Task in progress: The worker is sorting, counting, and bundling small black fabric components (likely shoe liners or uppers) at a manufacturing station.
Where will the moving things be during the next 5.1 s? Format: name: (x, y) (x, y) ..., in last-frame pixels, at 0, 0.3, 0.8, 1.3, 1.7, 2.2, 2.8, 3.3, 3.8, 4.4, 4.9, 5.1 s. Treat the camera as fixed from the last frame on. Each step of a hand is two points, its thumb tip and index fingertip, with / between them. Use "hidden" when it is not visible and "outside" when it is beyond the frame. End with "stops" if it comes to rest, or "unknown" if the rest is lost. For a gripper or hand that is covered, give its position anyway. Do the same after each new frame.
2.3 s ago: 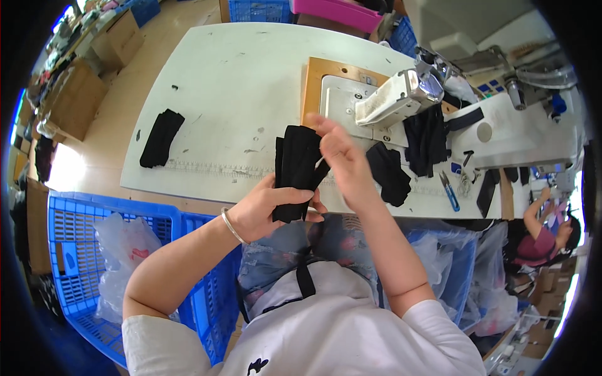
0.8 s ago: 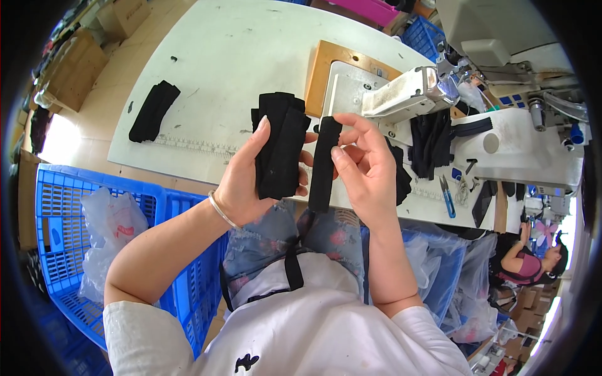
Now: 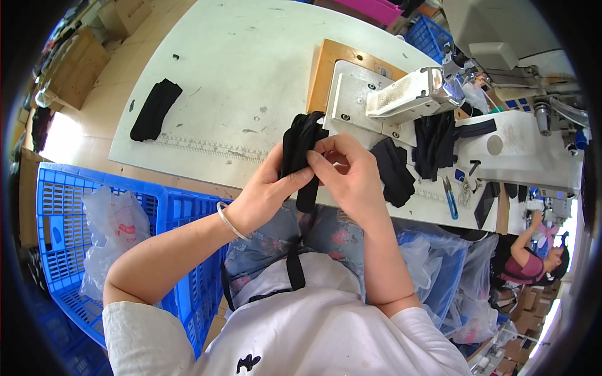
bundle of black fabric strips: (303, 153) (283, 143) (296, 150) (294, 151) (301, 148) (296, 148) (301, 148) (306, 147) (297, 146) (308, 148) stops
left hand: (310, 168)/(314, 144) (288, 146)/(305, 133) (316, 176)/(322, 160) (310, 162)/(321, 144) (316, 174)/(318, 154) (309, 169)/(313, 147) (322, 172)/(317, 155) (321, 170)/(316, 156) (318, 170)/(314, 148) (320, 174)/(321, 156) (320, 175)/(317, 163) (317, 169)/(315, 157)
right hand: (311, 156)/(316, 155) (335, 151)/(329, 152) (315, 160)/(319, 152) (345, 144)/(359, 114) (313, 152)/(328, 141) (329, 152)/(330, 139) (319, 154)/(328, 145) (322, 151)/(325, 142) (342, 145)/(343, 133) (315, 159)/(330, 147) (316, 158)/(333, 147) (330, 153)/(338, 147)

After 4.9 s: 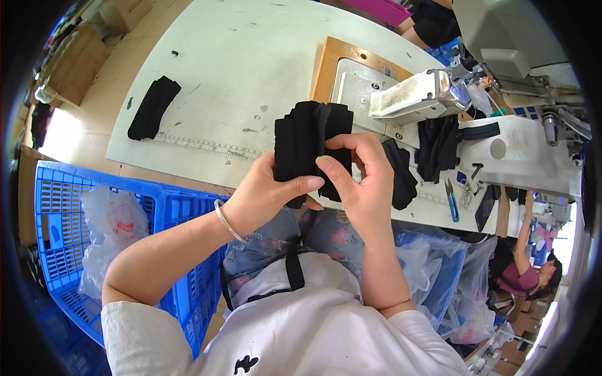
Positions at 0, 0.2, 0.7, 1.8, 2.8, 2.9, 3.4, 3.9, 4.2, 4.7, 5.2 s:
bundle of black fabric strips: (310, 150) (312, 147) (312, 146) (307, 146) (309, 146) (312, 146) (313, 142) (314, 147) (319, 148) (320, 143) (322, 142)
left hand: (320, 178)/(318, 165) (318, 172)/(316, 159) (312, 169)/(314, 145) (313, 170)/(310, 141) (313, 179)/(303, 146) (314, 176)/(305, 146) (299, 172)/(288, 144) (298, 160)/(305, 140) (305, 159)/(312, 152) (309, 157)/(320, 161) (318, 183)/(307, 159)
right hand: (318, 160)/(334, 148) (332, 155)/(339, 148) (343, 153)/(345, 143) (331, 154)/(333, 146) (315, 155)/(329, 141) (321, 151)/(337, 134) (299, 167)/(310, 154) (325, 154)/(327, 153) (337, 149)/(337, 149) (327, 153)/(331, 148) (307, 159)/(322, 152)

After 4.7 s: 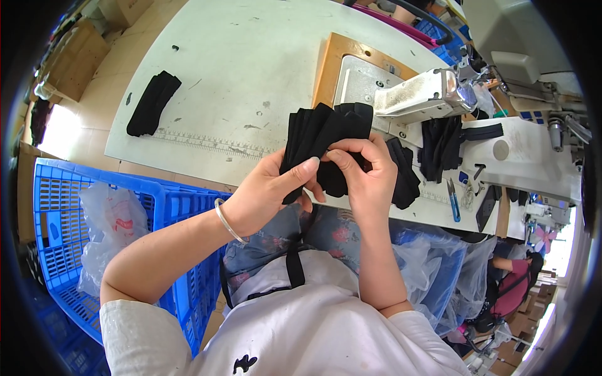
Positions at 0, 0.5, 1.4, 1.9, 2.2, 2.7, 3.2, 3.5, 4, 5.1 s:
left hand: (314, 155)/(325, 159) (322, 181)/(310, 157) (318, 168)/(315, 169) (306, 150)/(320, 159) (316, 160)/(322, 161) (319, 164)/(319, 161) (320, 163)/(319, 161) (317, 163)/(315, 162) (316, 162)/(318, 153) (311, 160)/(316, 151)
right hand: (331, 151)/(336, 146) (312, 156)/(326, 150) (326, 157)/(331, 154) (335, 155)/(338, 151) (321, 153)/(329, 149) (324, 152)/(332, 151) (333, 150)/(339, 147) (316, 152)/(331, 146) (323, 153)/(332, 142) (321, 156)/(330, 138)

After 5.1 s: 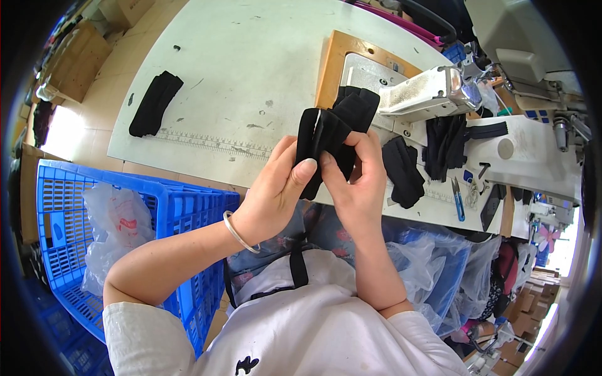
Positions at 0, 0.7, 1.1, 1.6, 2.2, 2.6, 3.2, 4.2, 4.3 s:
bundle of black fabric strips: (332, 136) (301, 133) (299, 132) (294, 130) (281, 134) (294, 145) (317, 154) (296, 113) (294, 111)
left hand: (312, 160)/(317, 151) (302, 146)/(309, 143) (304, 145)/(301, 148) (291, 140)/(298, 146) (296, 141)/(303, 136) (307, 143)/(316, 139) (330, 187)/(329, 166) (310, 158)/(303, 137) (309, 159)/(302, 141)
right hand: (322, 156)/(331, 138) (315, 158)/(342, 114) (329, 149)/(337, 117) (311, 155)/(313, 123) (291, 186)/(306, 135) (323, 144)/(329, 119) (309, 151)/(317, 112) (271, 122)/(294, 62) (267, 117)/(293, 59)

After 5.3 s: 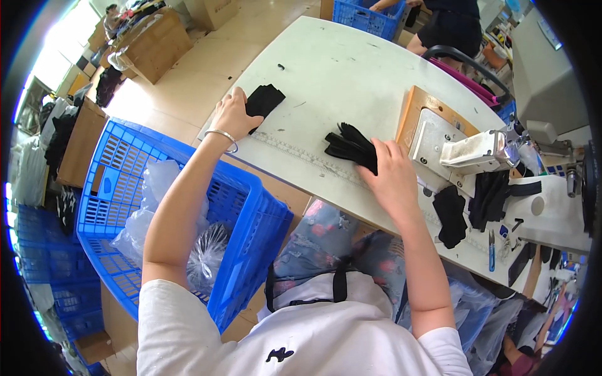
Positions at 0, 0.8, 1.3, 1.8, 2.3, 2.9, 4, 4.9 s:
bundle of black fabric strips: (356, 149) (388, 100) (369, 95) (379, 107) (382, 110) (384, 108) stops
stack of black fabric strips: (258, 105) (284, 80) stops
left hand: (260, 119)/(242, 102) (365, 107)/(351, 104) (383, 105)/(386, 108) (390, 123)/(391, 122) (391, 126)/(393, 123) (391, 121)/(394, 121) (395, 127)/(393, 127) (396, 134)/(389, 129)
right hand: (364, 165)/(375, 143) (388, 122)/(398, 110) (394, 109)/(393, 103) (397, 113)/(398, 108) (395, 117)/(400, 113) (405, 112)/(407, 106) (398, 117)/(403, 113) (397, 115)/(403, 110)

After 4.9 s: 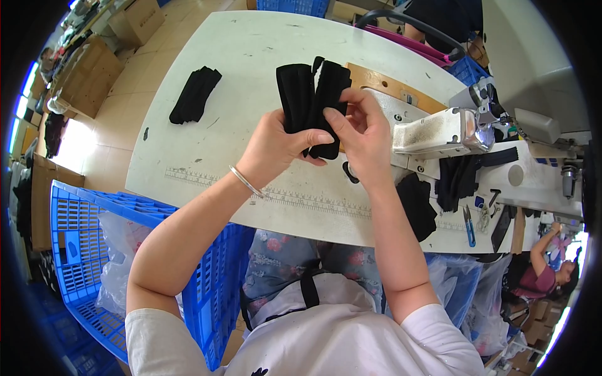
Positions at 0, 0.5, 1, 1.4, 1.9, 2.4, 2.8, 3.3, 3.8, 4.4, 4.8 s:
bundle of black fabric strips: (314, 106) (318, 109) (318, 108) (321, 109) (321, 109) (322, 108) (325, 109) (320, 111) (309, 134) (226, 79) (196, 85)
left hand: (330, 134)/(322, 127) (334, 140)/(322, 124) (332, 134)/(322, 123) (333, 146)/(318, 126) (339, 151)/(312, 127) (340, 149)/(313, 124) (341, 149)/(314, 124) (333, 126)/(324, 124) (296, 97)/(300, 97) (205, 102)/(185, 99) (199, 112)/(182, 99)
right hand: (327, 110)/(334, 100) (316, 120)/(330, 111) (325, 112)/(334, 106) (318, 119)/(330, 109) (311, 123)/(325, 110) (322, 117)/(335, 107) (312, 125)/(325, 114) (317, 123)/(330, 106) (304, 144)/(303, 112) (223, 92)/(229, 70) (204, 98)/(201, 70)

